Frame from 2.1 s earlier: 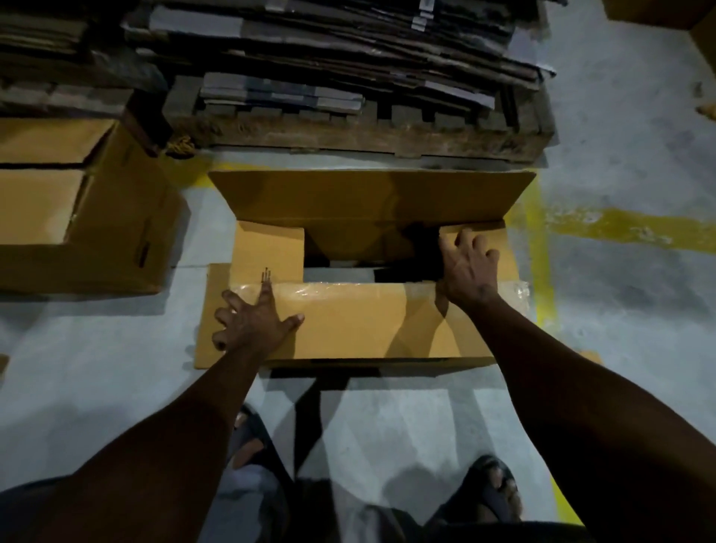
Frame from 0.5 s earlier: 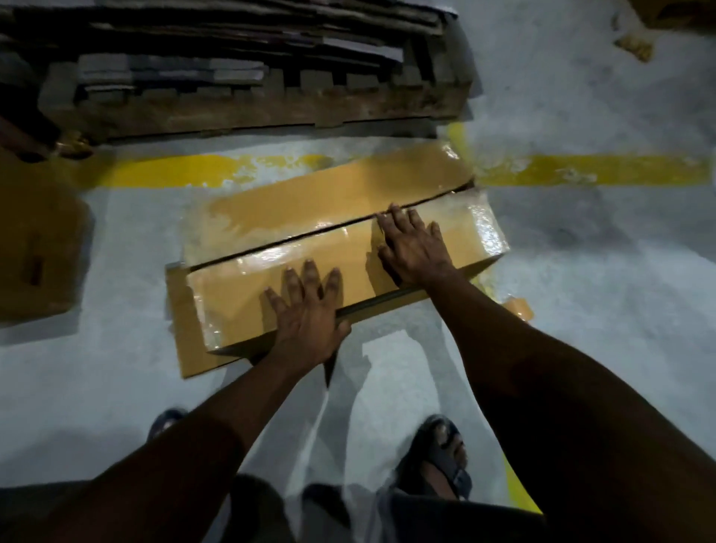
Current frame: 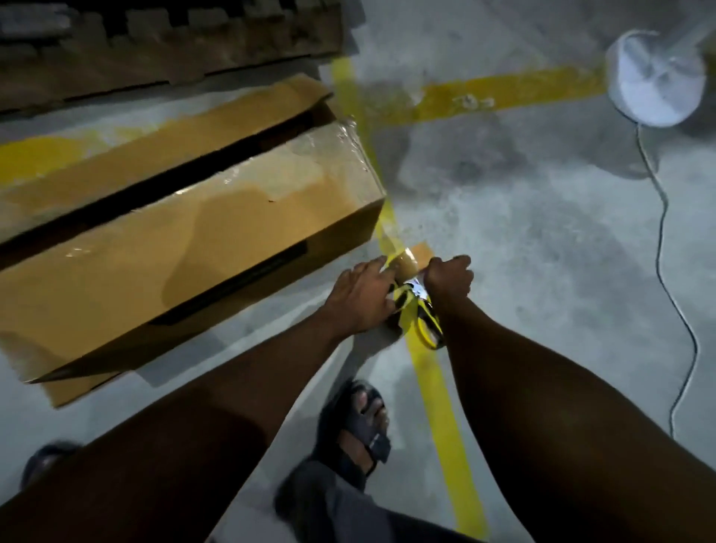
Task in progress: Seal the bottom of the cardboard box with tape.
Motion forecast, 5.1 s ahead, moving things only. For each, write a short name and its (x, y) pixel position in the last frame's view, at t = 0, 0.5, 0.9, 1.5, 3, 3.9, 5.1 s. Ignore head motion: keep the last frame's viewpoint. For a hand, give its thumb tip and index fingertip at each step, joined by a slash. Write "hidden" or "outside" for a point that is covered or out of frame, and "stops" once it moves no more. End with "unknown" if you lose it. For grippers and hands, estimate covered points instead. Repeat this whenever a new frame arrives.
long brown cardboard box: (185, 235) (185, 235) (185, 235) (185, 235) (185, 235) (185, 235) (177, 207)
brown packing tape roll: (413, 261) (420, 257) (400, 281) (418, 266) outside outside outside
yellow and black scissors: (418, 308) (417, 304) (442, 307) (456, 304) outside outside (111, 198)
left hand: (393, 300)/(393, 263) (400, 258)/(404, 250) (402, 269)/(391, 282) (412, 259)/(407, 269) outside outside outside
right hand: (441, 262)/(456, 262) (419, 273)/(417, 272) (412, 299)/(419, 295) (437, 272)/(443, 263) outside outside (107, 215)/(132, 180)

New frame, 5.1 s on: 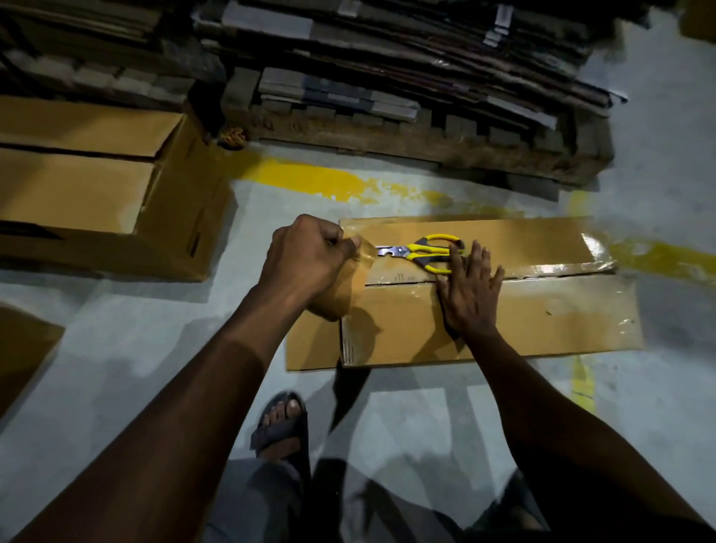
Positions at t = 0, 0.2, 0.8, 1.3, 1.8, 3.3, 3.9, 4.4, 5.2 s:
long brown cardboard box: (487, 291) (484, 293) (473, 295) (453, 300) (471, 301) stops
brown packing tape roll: (339, 286) (361, 286) (419, 298) (422, 307) (370, 293) (366, 276) (371, 269) (372, 276) (363, 281)
left hand: (359, 235)/(350, 256) (375, 244)/(361, 258) (425, 251)/(417, 260) (428, 256)/(415, 271) (337, 268)/(340, 284) (305, 277)/(311, 279) (306, 284)/(309, 286) (310, 287)/(315, 291) (361, 306)/(339, 269)
right hand: (441, 277)/(456, 255) (460, 282)/(481, 263) (545, 278)/(570, 264) (529, 295)/(560, 280) (402, 297)/(406, 260) (385, 291)/(381, 257) (388, 269)/(388, 244) (375, 280)/(386, 255) (384, 287)/(377, 254)

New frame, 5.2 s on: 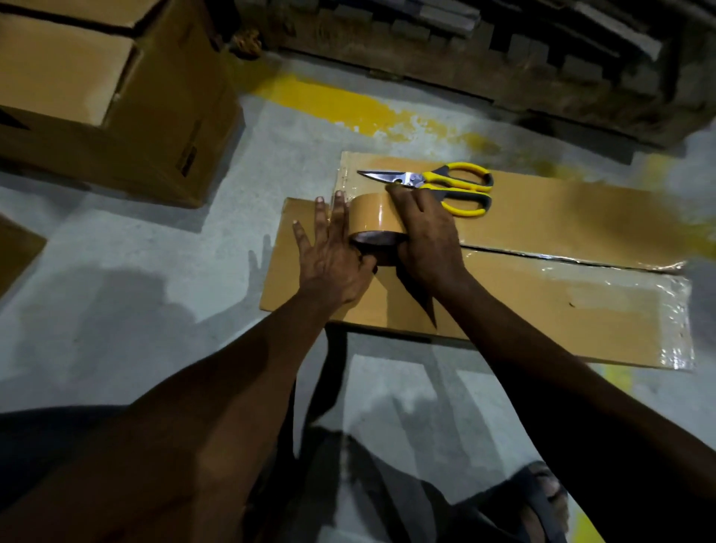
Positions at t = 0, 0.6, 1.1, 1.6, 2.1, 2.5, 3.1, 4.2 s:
brown packing tape roll: (377, 221) (441, 230) (517, 240) (585, 244) (564, 245) (647, 252) (601, 273) (677, 288)
left hand: (371, 253)/(351, 204) (431, 265)/(414, 213) (500, 275)/(482, 224) (501, 275)/(478, 221) (540, 292)/(525, 237) (542, 290)/(526, 234) (527, 301)/(511, 242) (607, 320)/(593, 259)
right hand: (402, 231)/(399, 188) (459, 245)/(466, 191) (513, 246)/(538, 194) (606, 259)/(641, 221) (603, 260)/(604, 245) (657, 271)/(686, 249) (631, 291)/(643, 254) (703, 310)/(701, 289)

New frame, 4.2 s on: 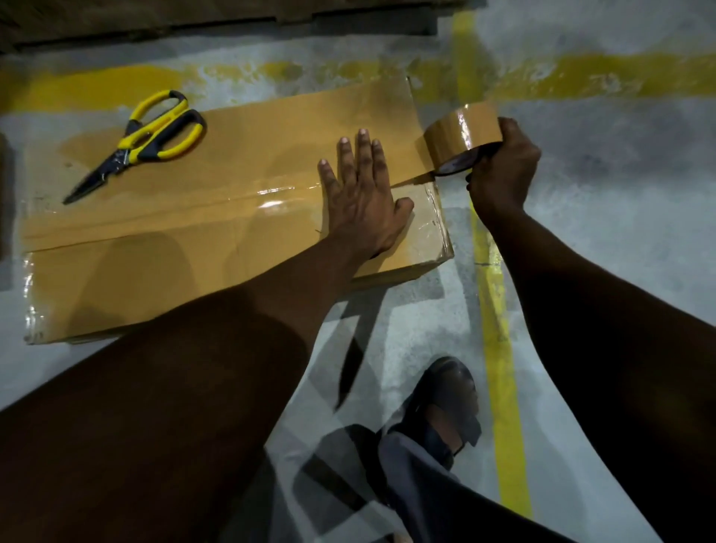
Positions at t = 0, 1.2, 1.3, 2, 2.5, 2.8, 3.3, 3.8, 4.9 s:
brown packing tape roll: (463, 139) (464, 164) (464, 164) (464, 164) (464, 164) (464, 164) (462, 169) (461, 164) (490, 158)
yellow and black scissors: (139, 147) (139, 147) (139, 147) (123, 140) (383, 154) (422, 165) (544, 167) (522, 160) (549, 162)
left hand: (405, 200)/(370, 143) (239, 247)/(214, 198) (174, 261)/(144, 216) (182, 254)/(154, 203) (362, 218)/(359, 167) (375, 219)/(390, 175) (407, 197)/(428, 153) (411, 195)/(432, 152) (466, 131)/(469, 140)
right hand: (490, 150)/(485, 130) (309, 211)/(327, 162) (252, 231)/(263, 178) (233, 172)/(227, 134) (393, 197)/(415, 170) (424, 196)/(446, 198) (479, 173)/(474, 193) (463, 158)/(465, 169) (476, 171)/(500, 174)

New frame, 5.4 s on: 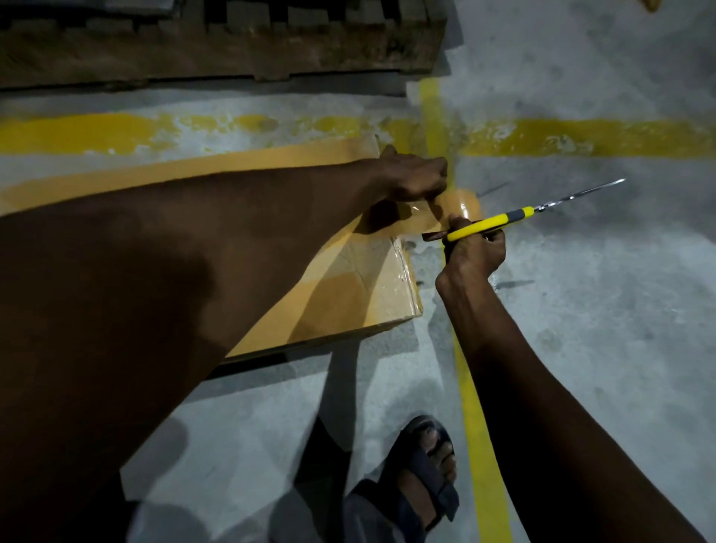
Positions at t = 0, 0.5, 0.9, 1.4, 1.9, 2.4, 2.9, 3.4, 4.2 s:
brown packing tape roll: (455, 212) (454, 211) (456, 211) (453, 212) (453, 215) (455, 214) (453, 215) (452, 215) (438, 171)
yellow and black scissors: (511, 217) (512, 212) (447, 270) (434, 302) (434, 309) (434, 316) (428, 291) (430, 282) (477, 265)

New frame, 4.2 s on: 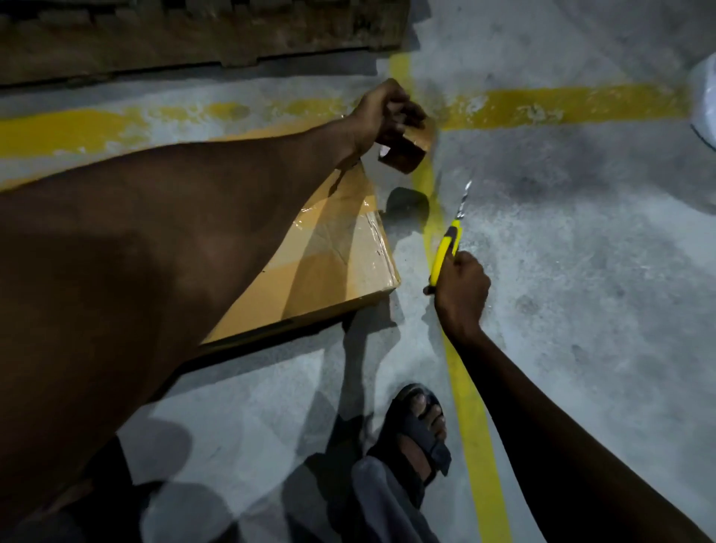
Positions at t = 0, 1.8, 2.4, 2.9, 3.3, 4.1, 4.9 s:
brown packing tape roll: (407, 146) outside (1, 218) outside outside outside (32, 202)
yellow and black scissors: (452, 235) (285, 214) (282, 191) stops
left hand: (411, 87)/(423, 117) outside (95, 213)/(105, 190) unknown
right hand: (449, 228)/(440, 266) (272, 231)/(287, 200) (250, 204)/(234, 165) outside outside outside (6, 198)/(26, 208)

